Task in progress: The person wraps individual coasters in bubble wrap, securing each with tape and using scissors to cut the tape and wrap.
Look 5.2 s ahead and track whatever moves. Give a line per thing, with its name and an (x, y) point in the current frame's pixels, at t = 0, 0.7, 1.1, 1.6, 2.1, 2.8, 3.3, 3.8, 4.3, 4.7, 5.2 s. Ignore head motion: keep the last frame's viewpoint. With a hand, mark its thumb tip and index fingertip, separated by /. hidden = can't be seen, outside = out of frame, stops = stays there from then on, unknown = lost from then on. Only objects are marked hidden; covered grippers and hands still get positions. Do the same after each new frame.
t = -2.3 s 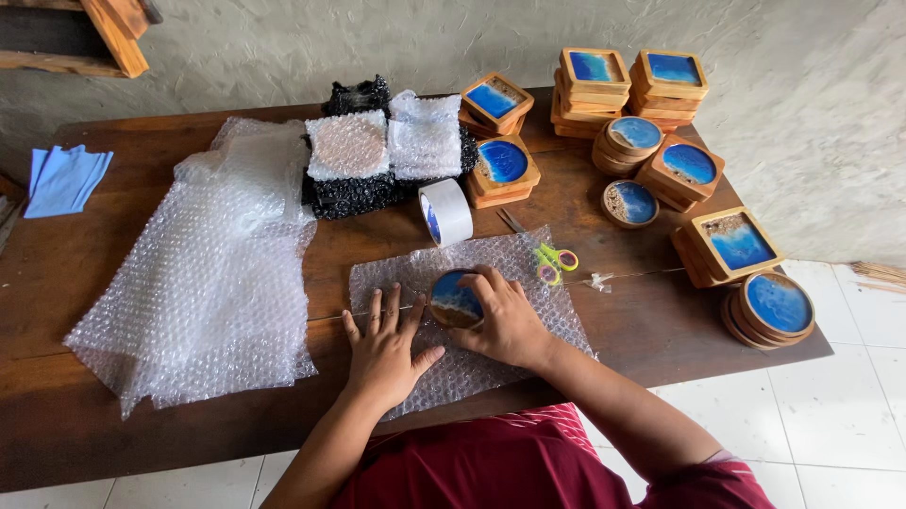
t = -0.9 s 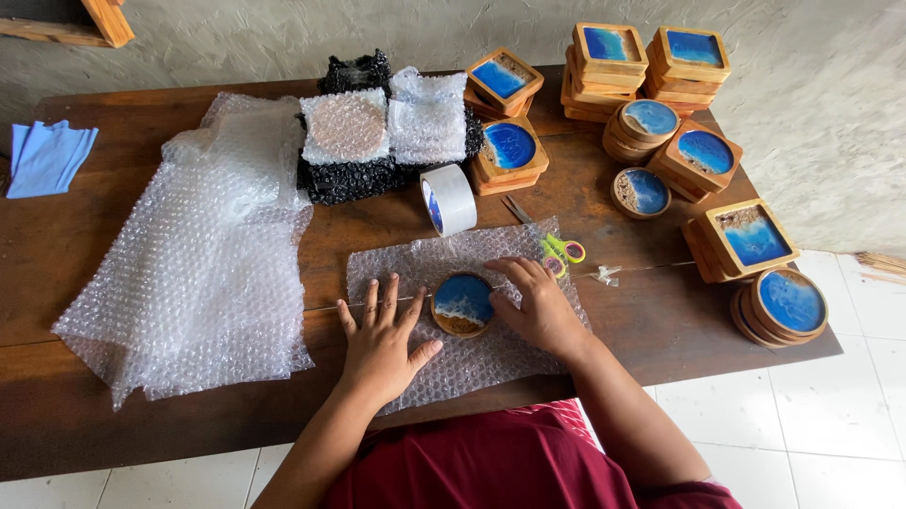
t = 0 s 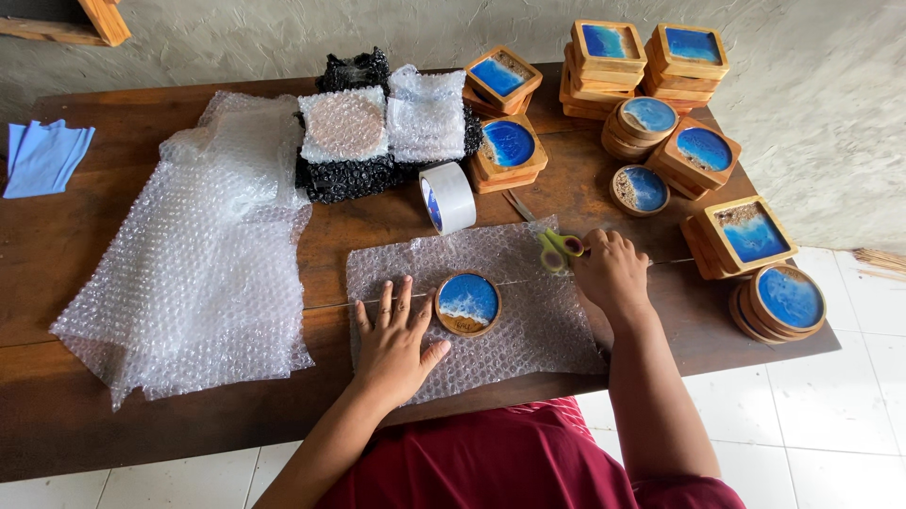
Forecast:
small clear bubble wrap sheet: (474, 315) (474, 315) (474, 315) (474, 315) (472, 315) (429, 304) (427, 304) (429, 310) (423, 310) (423, 316) (439, 312)
green-handled scissors: (548, 239) (556, 237) (597, 225) stops
left hand: (451, 336)/(428, 290) (449, 334)/(427, 289) (448, 336)/(429, 291) (444, 333)/(429, 291) (446, 333)/(431, 289) (446, 335)/(431, 294) (442, 335)/(441, 287) (429, 333)/(442, 291) (417, 333)/(430, 291) (376, 326)/(351, 324) (412, 311)/(381, 282)
right hand: (575, 260)/(584, 250) (567, 263)/(572, 239) (605, 249)/(618, 232) (622, 237)/(613, 226) (553, 294)/(575, 301) (449, 310)/(455, 306) (448, 323)/(447, 324) (456, 298)/(449, 274) (437, 326)/(430, 277) stops

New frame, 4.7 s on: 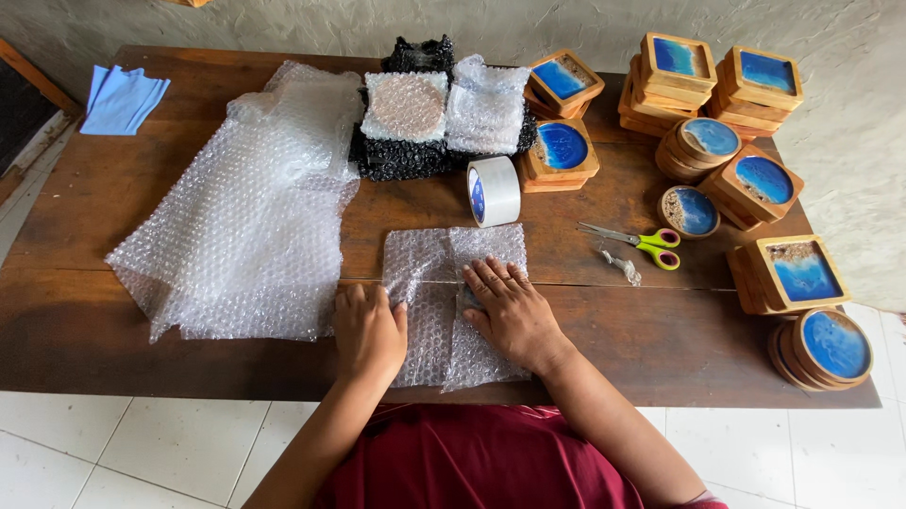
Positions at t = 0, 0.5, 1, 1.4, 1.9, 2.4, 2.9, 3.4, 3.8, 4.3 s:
small clear bubble wrap sheet: (450, 304) (467, 302) (492, 294) (491, 296) (494, 297) (490, 292) (491, 294) (495, 300) (490, 317) (490, 317)
left hand: (402, 306)/(379, 300) (441, 296)/(414, 263) (494, 294)/(490, 289) (506, 305)/(505, 297) (510, 326)/(515, 317) (513, 347)/(506, 350) (517, 351)/(524, 324) (518, 334)/(524, 318) (483, 198)/(482, 204) (509, 192)/(500, 195)
right hand: (463, 314)/(465, 268) (465, 316)/(467, 270) (502, 301)/(492, 263) (510, 275)/(498, 252) (522, 275)/(522, 251) (524, 275)/(523, 249) (526, 278)/(524, 271) (542, 275)/(534, 272) (670, 244)/(654, 233) (658, 264)/(654, 242)

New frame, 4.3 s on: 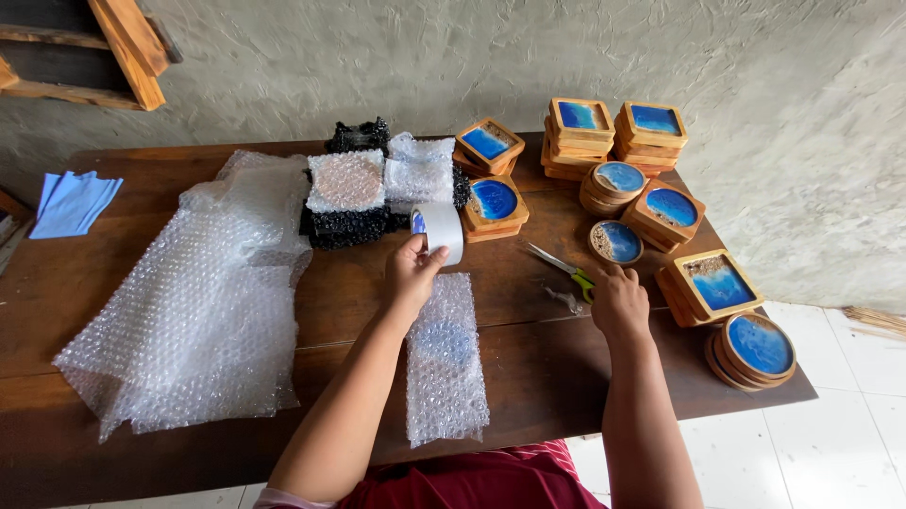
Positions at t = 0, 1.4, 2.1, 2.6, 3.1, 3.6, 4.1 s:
green-handled scissors: (573, 273) (477, 273) (457, 284) (451, 296) (469, 238) (469, 218) (492, 221)
roll of clear tape: (437, 233) (430, 286) (425, 290) (425, 271) (432, 279) (434, 276) (443, 279)
left hand: (445, 247)/(438, 251) (393, 261)/(396, 275) (412, 257)/(412, 255) (410, 233)/(412, 232) (421, 247)/(424, 248) (428, 249)/(430, 239) (451, 267)/(442, 246)
right hand: (597, 294)/(589, 275) (441, 306)/(460, 277) (425, 309)/(442, 284) (432, 301)/(444, 281) (432, 267)/(446, 234) (433, 246)/(448, 228) (450, 253)/(466, 233)

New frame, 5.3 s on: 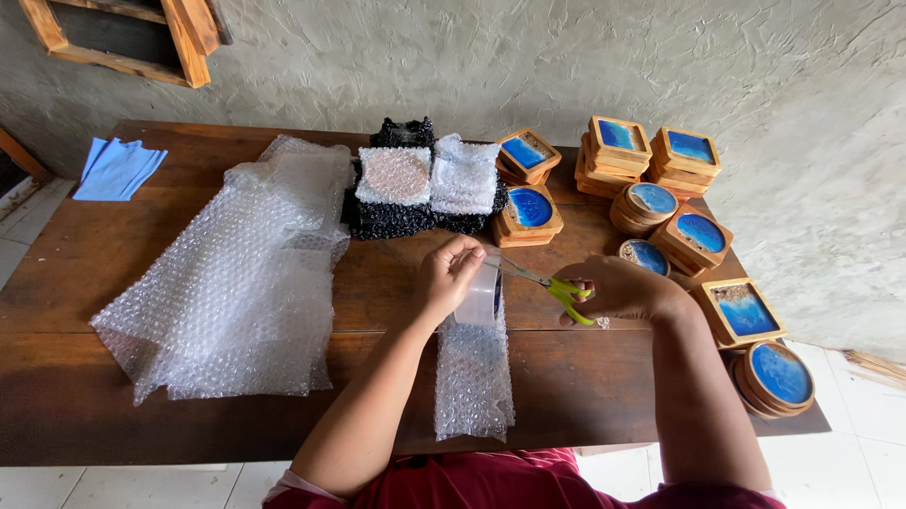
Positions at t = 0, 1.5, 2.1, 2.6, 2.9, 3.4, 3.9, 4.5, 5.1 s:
roll of clear tape: (478, 294) (470, 294) (474, 292) (473, 294) (470, 295) (468, 291) (459, 283) (429, 264) (425, 258)
left hand: (481, 253)/(484, 258) (483, 264)/(485, 256) (480, 260)/(484, 253) (478, 257)/(480, 250) (475, 255)/(476, 248) (472, 252)/(470, 247) (462, 244)/(465, 241) (423, 226)/(428, 223) (416, 225)/(420, 221)
right hand: (566, 316)/(552, 291) (556, 302)/(554, 282) (557, 302)/(545, 287) (553, 300)/(547, 288) (547, 304)/(530, 288) (550, 294)/(534, 285) (569, 295)/(558, 273) (568, 326)/(574, 306) (429, 274)/(437, 270)

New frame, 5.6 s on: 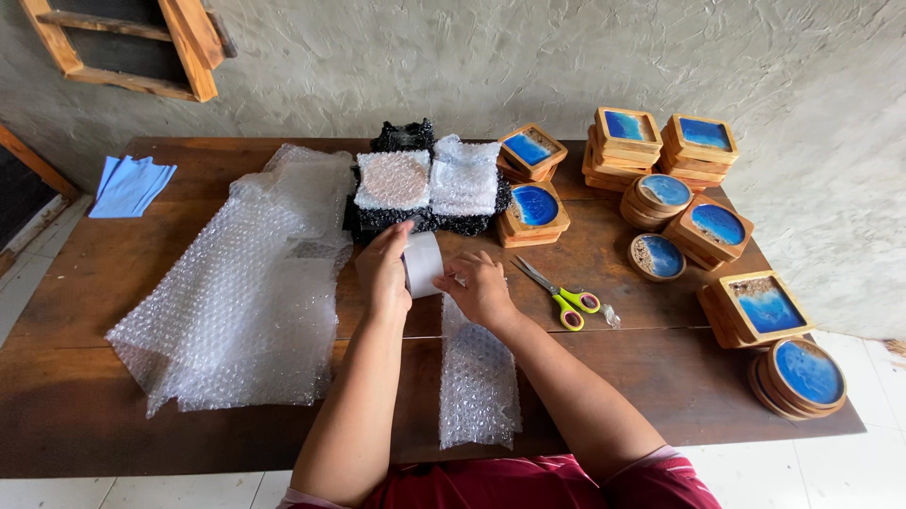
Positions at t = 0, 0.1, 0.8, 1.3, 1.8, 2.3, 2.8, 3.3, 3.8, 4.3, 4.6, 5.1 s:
strip of clear tape: hidden hidden (444, 243) (448, 275) (438, 296) (434, 325) (506, 286) (524, 320) (523, 335) (533, 315) (527, 325) (521, 318)
left hand: (411, 226)/(413, 221) (396, 219)/(399, 214) (426, 232)/(420, 236) (455, 280)/(439, 287) (446, 311)/(425, 311) (442, 346)/(413, 351) (432, 319)/(443, 335) (493, 385)/(484, 363) (497, 397)/(499, 355) (496, 400)/(507, 360) (519, 397)/(520, 368) (510, 363)/(509, 362)
right hand: (437, 281)/(447, 279) (435, 284)/(446, 282) (452, 254)/(454, 243) (453, 275)/(455, 273) (450, 292)/(448, 294) (448, 321)/(446, 322) (513, 294)/(511, 293) (529, 326)/(523, 327) (521, 340)/(518, 318) (540, 322)/(527, 316) (531, 325)/(530, 321) (530, 324)/(523, 321)

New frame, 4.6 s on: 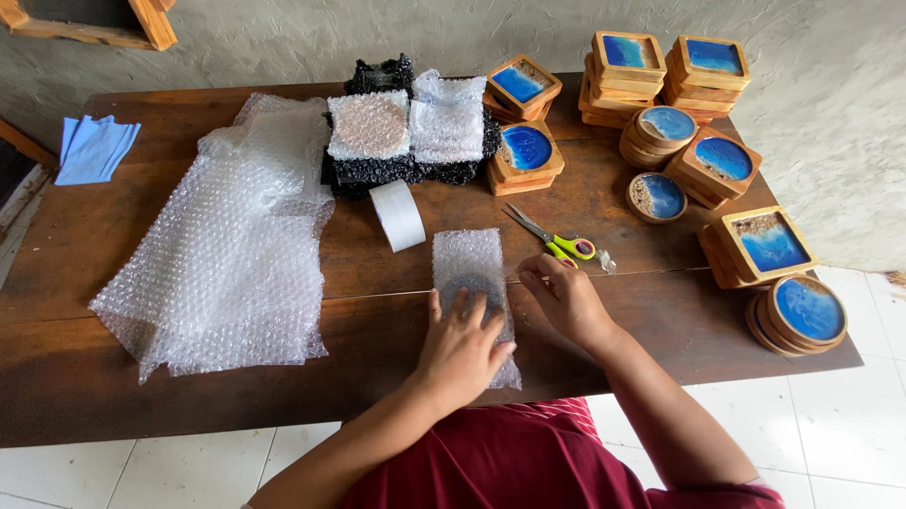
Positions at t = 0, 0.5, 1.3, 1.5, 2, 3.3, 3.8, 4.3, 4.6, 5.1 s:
round wooden coaster with blue resin: (470, 297) (468, 295) hidden hidden hidden hidden hidden (449, 295) (456, 286) (465, 294)
small clear bubble wrap sheet: (471, 305) (467, 301) (426, 283) (414, 293) (413, 292) (431, 267) (432, 293) (438, 298) (451, 293) (463, 305)
strip of clear tape: (515, 273) (509, 266) (435, 249) hidden hidden hidden hidden hidden hidden hidden
left hand: (508, 346)/(509, 317) (498, 313)/(497, 311) (423, 301)/(433, 288) (423, 300)/(435, 289) (421, 298)/(430, 290) (401, 282)/(411, 277) (421, 306)/(438, 300) (469, 326)/(483, 323) (517, 354)/(509, 320) (460, 319)/(464, 299)
right hand: (519, 273)/(518, 268) (519, 272)/(512, 269) (446, 243)/(441, 235) (413, 265)/(420, 261) (424, 272)/(430, 275) (447, 314)/(420, 286) (435, 308)/(433, 277) (488, 301)/(471, 274) (489, 283)/(466, 257) (499, 253)/(473, 234)

